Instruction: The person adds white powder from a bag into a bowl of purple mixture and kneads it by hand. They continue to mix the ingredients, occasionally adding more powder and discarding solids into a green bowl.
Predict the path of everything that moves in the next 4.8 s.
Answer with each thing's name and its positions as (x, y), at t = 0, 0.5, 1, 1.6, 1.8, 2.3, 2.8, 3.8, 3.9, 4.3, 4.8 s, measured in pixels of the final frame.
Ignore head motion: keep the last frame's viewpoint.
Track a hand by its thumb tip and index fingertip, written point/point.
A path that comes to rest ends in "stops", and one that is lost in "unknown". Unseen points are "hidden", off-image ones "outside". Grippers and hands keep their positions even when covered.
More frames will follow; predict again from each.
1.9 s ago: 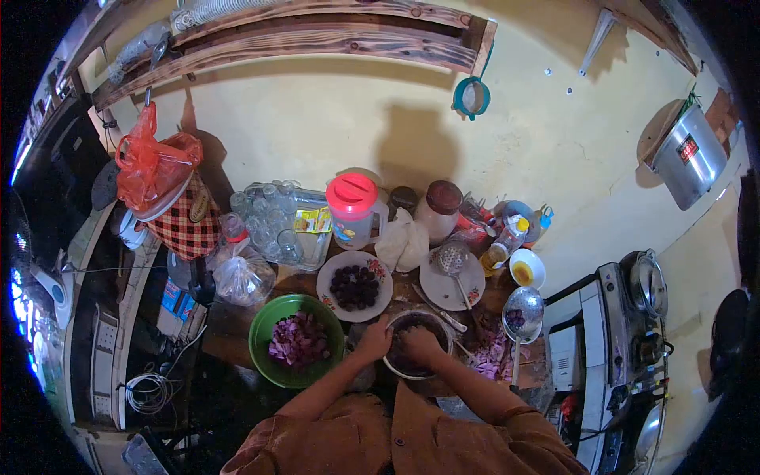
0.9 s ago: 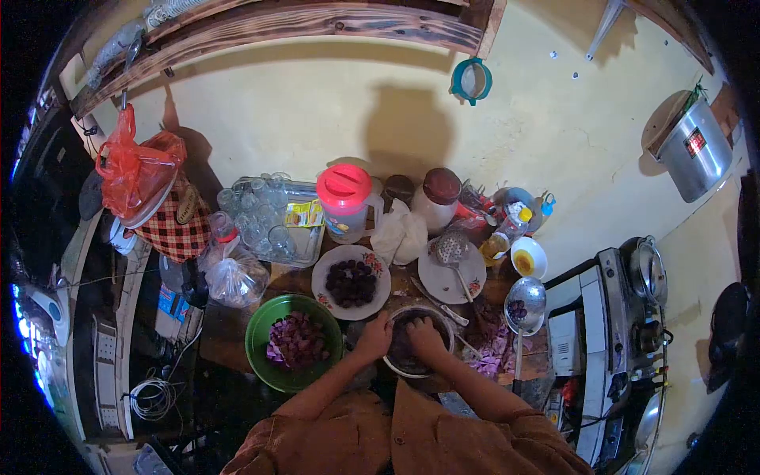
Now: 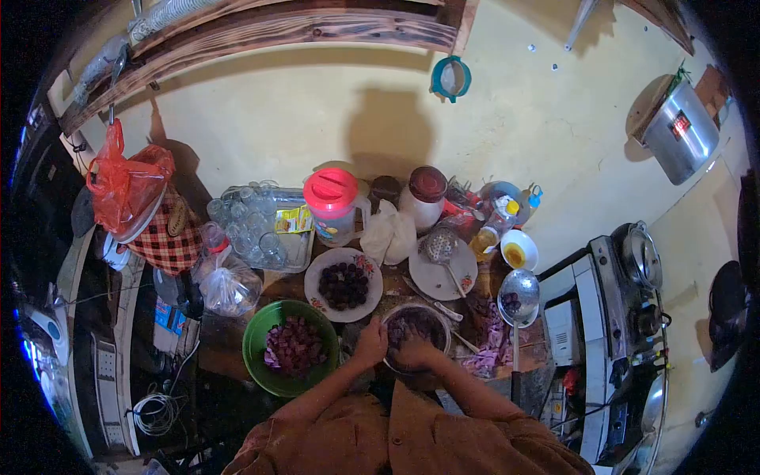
purple dough: (411, 331) (410, 330) (405, 327) (403, 330) (402, 334) (403, 332) (402, 331) (411, 345) (407, 343) (409, 348) (403, 334)
right hand: (393, 352)/(403, 333) (402, 345)/(427, 319) (393, 334)/(414, 310) (396, 344)/(405, 318) (405, 342)/(401, 316) (401, 348)/(406, 320) (401, 335)/(407, 324) (413, 360)/(405, 330) (408, 358)/(405, 328) (412, 350)/(414, 332) (413, 342)/(415, 326)

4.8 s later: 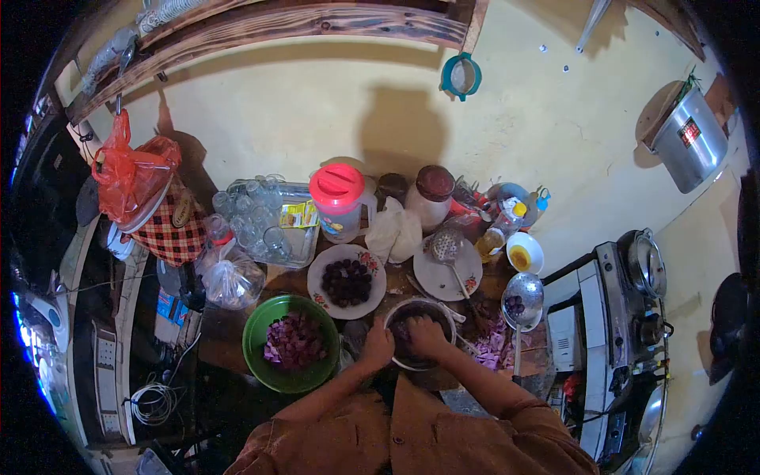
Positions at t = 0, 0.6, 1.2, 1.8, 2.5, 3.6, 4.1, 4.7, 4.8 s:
purple dough: (405, 334) (412, 330) (417, 338) (404, 335) (411, 332) (433, 353) stops
left hand: (389, 330)/(384, 322) (394, 349)/(392, 332) (396, 341)/(392, 327) (391, 340)/(387, 327) (388, 340)/(387, 332) (407, 338)/(402, 311) (422, 340)/(426, 329) (406, 326)/(406, 323) (409, 334)/(408, 328)
right hand: (414, 342)/(417, 326) (407, 347)/(420, 315) (412, 352)/(409, 332) (394, 347)/(403, 327) (416, 344)/(416, 328) (466, 309)/(421, 319) (481, 317)/(432, 324) (494, 317)/(439, 316) (496, 317)/(443, 314)

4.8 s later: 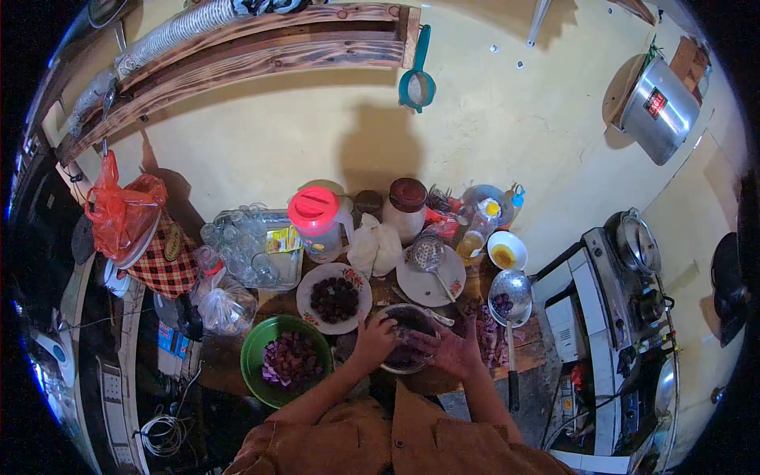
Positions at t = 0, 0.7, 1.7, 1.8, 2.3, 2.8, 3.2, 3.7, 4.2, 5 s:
left hand: (396, 341)/(395, 336) (403, 349)/(406, 339) (399, 348)/(394, 331) (402, 350)/(398, 331) (398, 339)/(398, 323) (419, 341)/(422, 337) (411, 340)/(415, 338) (406, 365)/(401, 342) (400, 365)/(397, 338) (408, 347)/(412, 339)
right hand: (476, 315)/(424, 317) (469, 316)/(420, 316) (470, 318)/(421, 319) (470, 317)/(422, 317) (465, 322)/(424, 320) (415, 338)/(412, 325) (421, 337)/(407, 331) (469, 319)/(433, 320) (475, 321)/(433, 321) (450, 328)/(409, 344)

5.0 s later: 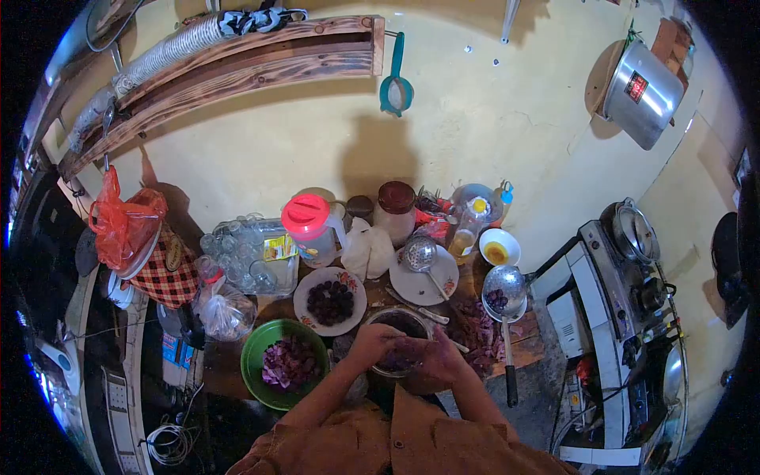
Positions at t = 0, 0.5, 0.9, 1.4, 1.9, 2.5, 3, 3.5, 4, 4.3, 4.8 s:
purple dough: (399, 354) (399, 354) (399, 354) (391, 351) (390, 348) (393, 353) (394, 346) (391, 346) (395, 341) (390, 340) (390, 333)
left hand: (399, 343)/(403, 335) (388, 345)/(390, 340) (384, 339)/(389, 323) (371, 341)/(380, 326) (364, 340)/(366, 321) (362, 341)/(354, 320) (365, 338)/(357, 317) stops
right hand: (439, 322)/(400, 340) (462, 324)/(431, 329) (429, 335)/(418, 332) (397, 334)/(396, 329) (398, 336)/(399, 332) (383, 353)/(385, 336) (391, 362)/(391, 336) (397, 343)/(399, 329) (404, 352)/(404, 328) (393, 345)/(394, 327) (398, 338)/(402, 323)

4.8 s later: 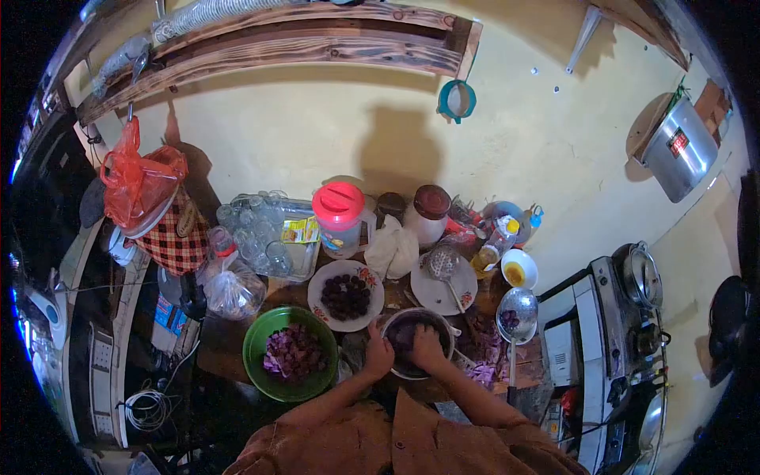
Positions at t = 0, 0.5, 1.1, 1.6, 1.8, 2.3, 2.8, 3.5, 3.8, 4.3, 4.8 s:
right hand: (412, 345)/(418, 330) (403, 336)/(407, 316) (409, 355)/(412, 324) (397, 349)/(408, 337) (405, 344)/(412, 334) (409, 355)/(417, 325) (407, 339)/(407, 331) (389, 353)/(404, 326) (388, 351)/(402, 334) (398, 361)/(412, 333) (393, 352)/(403, 339)

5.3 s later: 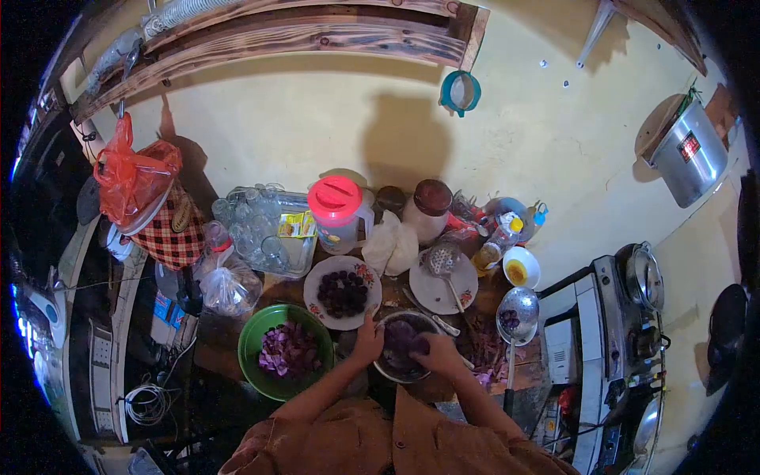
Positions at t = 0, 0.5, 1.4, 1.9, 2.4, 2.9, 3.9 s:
right hand: (410, 367)/(417, 337) (396, 339)/(410, 327) (388, 366)/(400, 335) (403, 343)/(408, 326) (413, 352)/(418, 334) (389, 346)/(402, 327) (393, 347)/(403, 329)

